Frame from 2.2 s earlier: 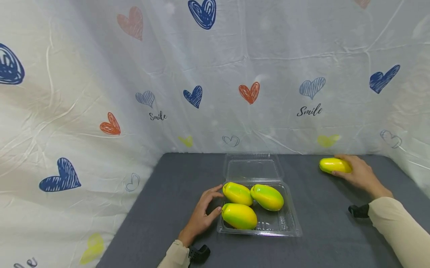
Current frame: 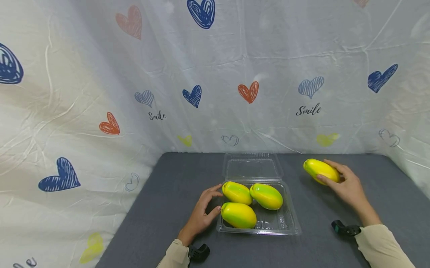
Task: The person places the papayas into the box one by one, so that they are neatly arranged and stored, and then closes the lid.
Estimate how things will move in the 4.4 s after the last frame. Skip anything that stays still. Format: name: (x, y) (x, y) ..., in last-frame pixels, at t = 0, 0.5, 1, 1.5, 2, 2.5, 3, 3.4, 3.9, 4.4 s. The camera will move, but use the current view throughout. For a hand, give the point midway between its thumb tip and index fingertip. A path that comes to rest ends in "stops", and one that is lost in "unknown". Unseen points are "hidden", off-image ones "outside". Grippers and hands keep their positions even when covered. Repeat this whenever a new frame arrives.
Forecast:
yellow-green papaya: (322, 172) (314, 172) (304, 176) (289, 185) (275, 199) (269, 213) stops
right hand: (321, 169) (315, 169) (304, 173) (289, 183) (274, 197) (267, 210) (269, 214) (276, 191) (284, 171) (278, 167)

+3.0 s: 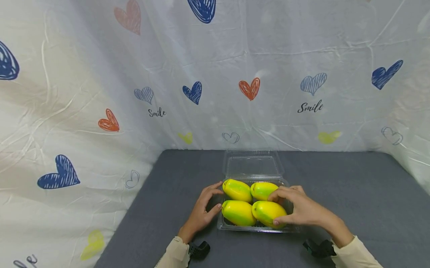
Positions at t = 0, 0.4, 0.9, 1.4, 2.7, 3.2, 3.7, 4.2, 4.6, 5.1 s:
left hand: (221, 200) (221, 200) (221, 200) (221, 200) (222, 200) (221, 199) (221, 198) (220, 196) (215, 191) (220, 199)
right hand: (269, 212) (277, 189) (285, 169) (279, 164) (284, 163) (291, 184) (291, 197) (292, 204) (293, 201) (291, 205)

